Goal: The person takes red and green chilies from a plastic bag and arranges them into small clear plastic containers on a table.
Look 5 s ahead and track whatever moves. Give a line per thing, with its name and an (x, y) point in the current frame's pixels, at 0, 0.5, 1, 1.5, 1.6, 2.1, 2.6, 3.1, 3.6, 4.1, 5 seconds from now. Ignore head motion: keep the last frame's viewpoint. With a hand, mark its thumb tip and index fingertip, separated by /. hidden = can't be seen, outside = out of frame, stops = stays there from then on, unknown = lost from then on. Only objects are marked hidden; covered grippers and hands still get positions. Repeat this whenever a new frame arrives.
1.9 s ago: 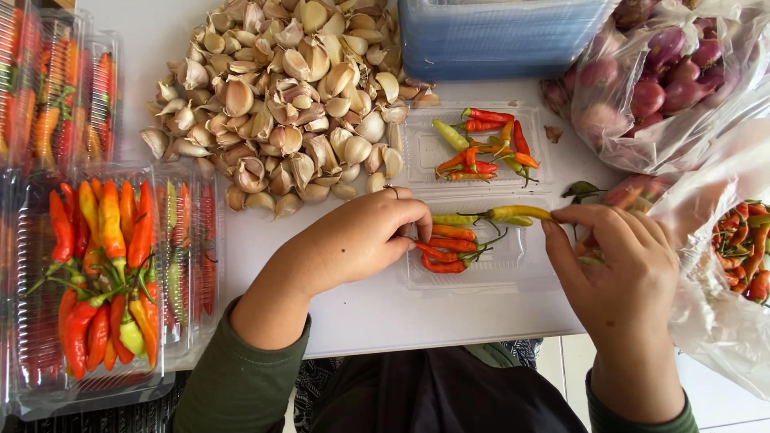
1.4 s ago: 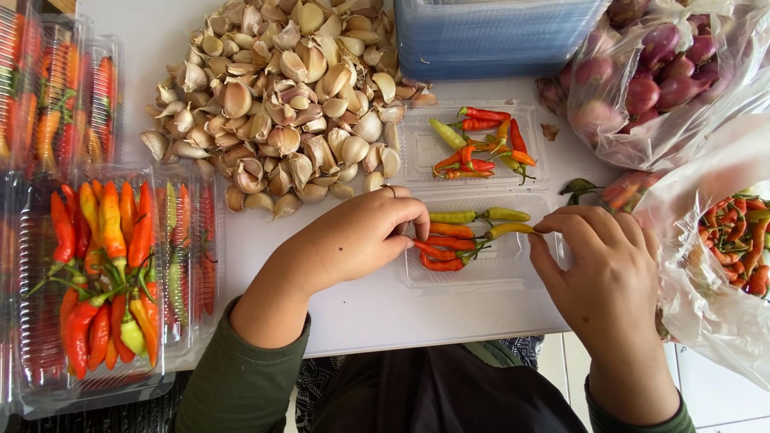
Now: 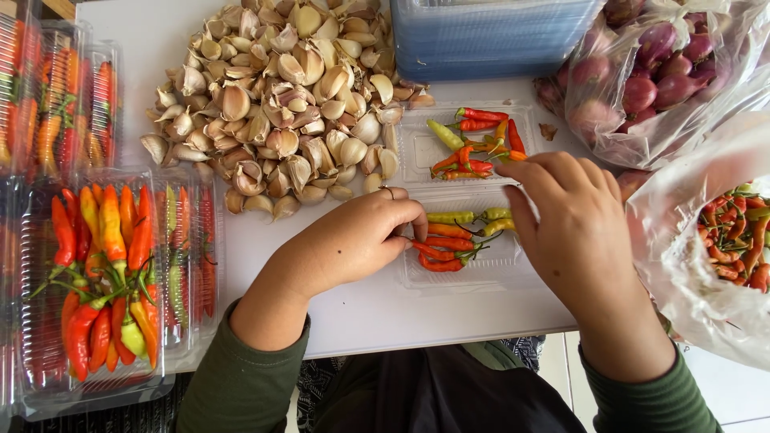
small orange-red chili: hidden (492, 206) (519, 243) (502, 241) stops
short red chili: (478, 166) (478, 166) (478, 166) (478, 166) (478, 166) (470, 168) (475, 167) (544, 245) (506, 261) stops
short orange chili: (517, 156) (517, 156) (517, 156) (517, 156) (517, 156) (517, 156) (517, 156) (517, 156) (517, 156) (518, 158) (512, 216)
right hand: (509, 187)/(501, 168) (518, 215)/(533, 221) (525, 252)/(541, 262) (507, 245)/(515, 235) (505, 241)/(516, 231) (464, 178)/(469, 154) (470, 179)/(487, 159) (545, 260)/(549, 238) (527, 262)/(516, 254) (513, 166)/(529, 151) (517, 250)/(511, 240)

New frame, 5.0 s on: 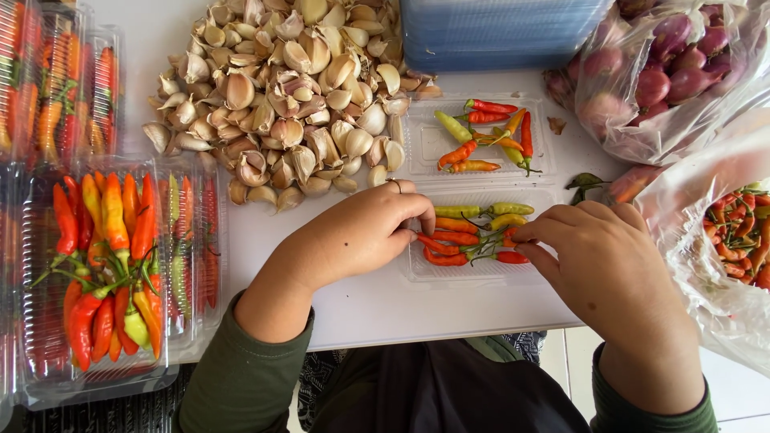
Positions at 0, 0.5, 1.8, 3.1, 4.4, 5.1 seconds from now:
short orange chili: (520, 211) (516, 243) (516, 243) (516, 243) (516, 243) hidden
small pale green chili: (514, 155) (514, 156) hidden (506, 251) stops
yellow-orange chili: (474, 166) (474, 166) (474, 166) (527, 234) (512, 230) (512, 230)
straight red chili: (527, 133) (527, 133) (527, 133) (527, 133) (527, 133) (535, 172)
right hand: (524, 246)/(517, 236) (532, 175)/(530, 166) (502, 252)/(502, 247) (532, 244)/(536, 230) (520, 197)/(537, 175) (570, 189)/(561, 182)

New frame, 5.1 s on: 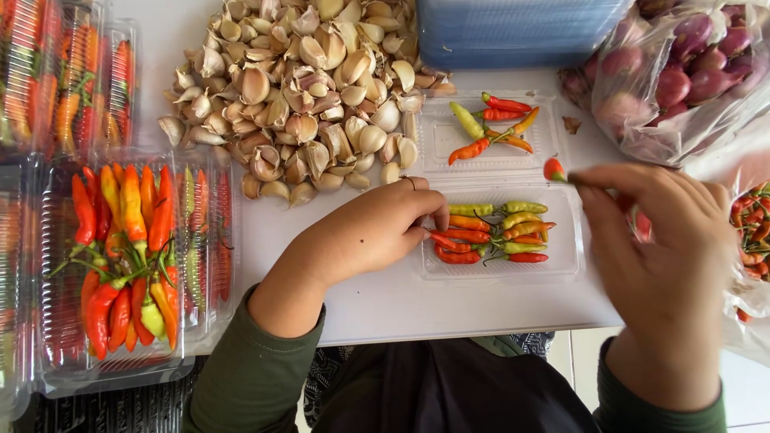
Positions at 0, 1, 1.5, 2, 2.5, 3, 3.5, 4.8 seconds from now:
straight red chili: (555, 170) (537, 268) (521, 238) stops
wrinkled orange-red chili: (469, 150) (469, 150) (469, 150) (469, 150) (463, 156) (493, 204) (526, 256) (528, 259)
slender golden chili: (525, 123) (525, 123) (525, 123) (525, 123) (525, 123) (525, 123) (525, 123) (459, 213)
left hand: (417, 230)/(440, 232) (415, 231)/(444, 221) (415, 229)/(443, 223) (414, 231)/(441, 226) (418, 232)/(440, 230) (416, 229)/(439, 228) (419, 230)/(441, 230) (418, 228)/(457, 207)
right hand: (591, 187)/(581, 180) (590, 254)/(597, 224) (535, 239)/(533, 229) (524, 253)/(519, 232) (490, 159)/(462, 144) (536, 238)/(523, 229) (555, 258)/(544, 251) (521, 168)/(521, 162)

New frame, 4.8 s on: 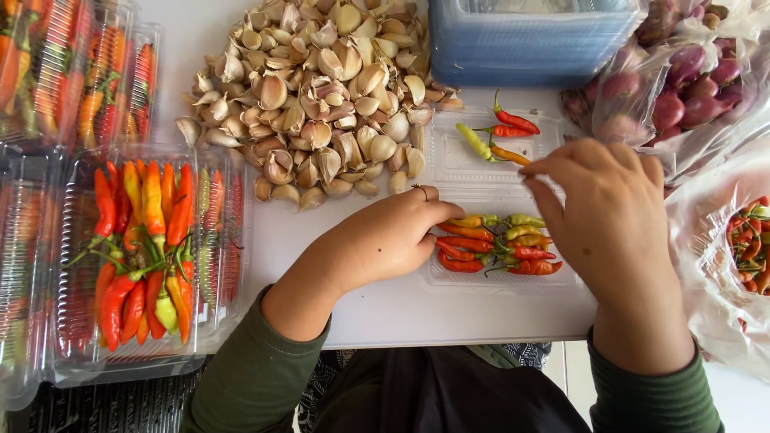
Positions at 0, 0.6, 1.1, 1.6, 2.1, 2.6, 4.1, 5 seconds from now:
slender orange chili: (510, 155) (546, 177) (518, 214) (475, 240) (475, 240) (475, 240) (478, 246) (463, 232)
left hand: (427, 234)/(465, 215) (424, 235)/(444, 241) (425, 234)/(439, 231) (428, 235)/(441, 217) (425, 236)/(442, 228) (424, 236)/(440, 228) (424, 235)/(445, 233) (424, 236)/(444, 227)
right hand: (529, 180)/(528, 174) (555, 185)/(561, 170) (517, 225)/(513, 209) (502, 217)/(488, 197) (526, 236)/(516, 222) (520, 234)/(530, 211) (499, 227)/(475, 224) (494, 239)/(491, 222)

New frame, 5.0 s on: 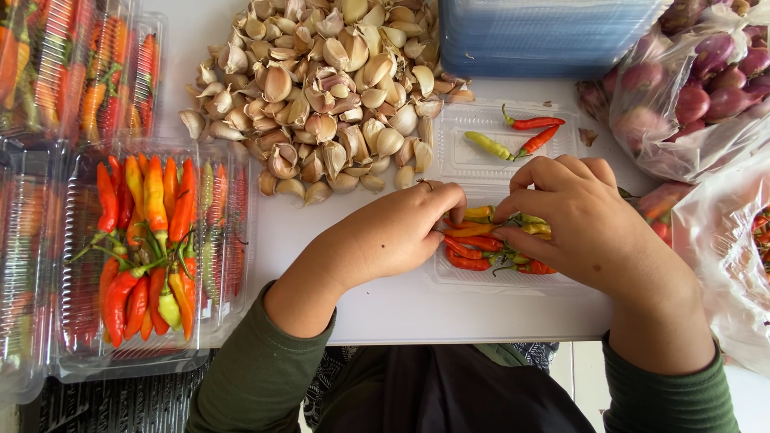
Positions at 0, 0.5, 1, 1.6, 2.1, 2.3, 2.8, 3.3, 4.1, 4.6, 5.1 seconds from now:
light green chili: (488, 144) (488, 147) (463, 268) (465, 269) (465, 269) (465, 269) (465, 269) (465, 269) (465, 269) (465, 269) hidden
tapered red chili: (538, 141) (538, 141) (538, 141) (539, 151) (507, 216) (471, 250) (469, 254) (467, 255) (467, 255) (467, 255) hidden
curved red chili: (537, 123) (537, 123) (537, 123) (537, 123) (537, 123) (537, 123) (537, 123) (537, 123) (550, 182) (544, 224) hidden
left hand: (429, 233)/(450, 224) (432, 236)/(453, 231) (441, 237)/(458, 203) (442, 233)/(458, 215) (437, 229)/(456, 218) (438, 227)/(454, 216) (438, 233)/(448, 243) (440, 235)/(450, 238) (436, 234)/(459, 222) (444, 232)/(460, 222) (668, 276)/(674, 257)
right hand: (502, 236)/(499, 220) (501, 159)/(504, 131) (485, 280)/(485, 270) (547, 161)/(523, 147) (525, 217)/(525, 209) (492, 252)/(503, 240) (501, 259)/(500, 252) (573, 164)/(568, 143) (538, 189)/(539, 174) (546, 234)/(541, 215) outside

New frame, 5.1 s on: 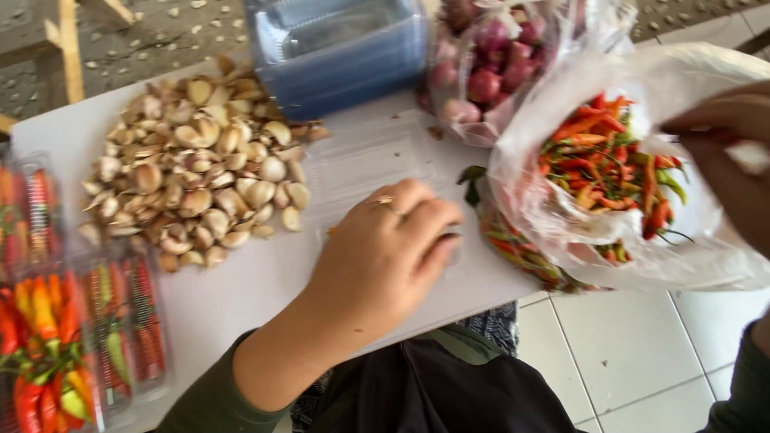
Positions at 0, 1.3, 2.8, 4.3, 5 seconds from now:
stubby red chili: hidden hidden hidden (330, 180) (306, 176)
long dark red chili: hidden (592, 109) (754, 159) (366, 165) (347, 234)
left hand: (453, 239)/(447, 223) (558, 241)/(572, 157) (562, 236)/(570, 207) (314, 190)/(310, 190) (287, 186)/(287, 190)
right hand: (681, 135)/(667, 124) (617, 130)/(609, 114) (730, 177)/(745, 128) (365, 170)/(349, 149) (352, 241)/(344, 226)

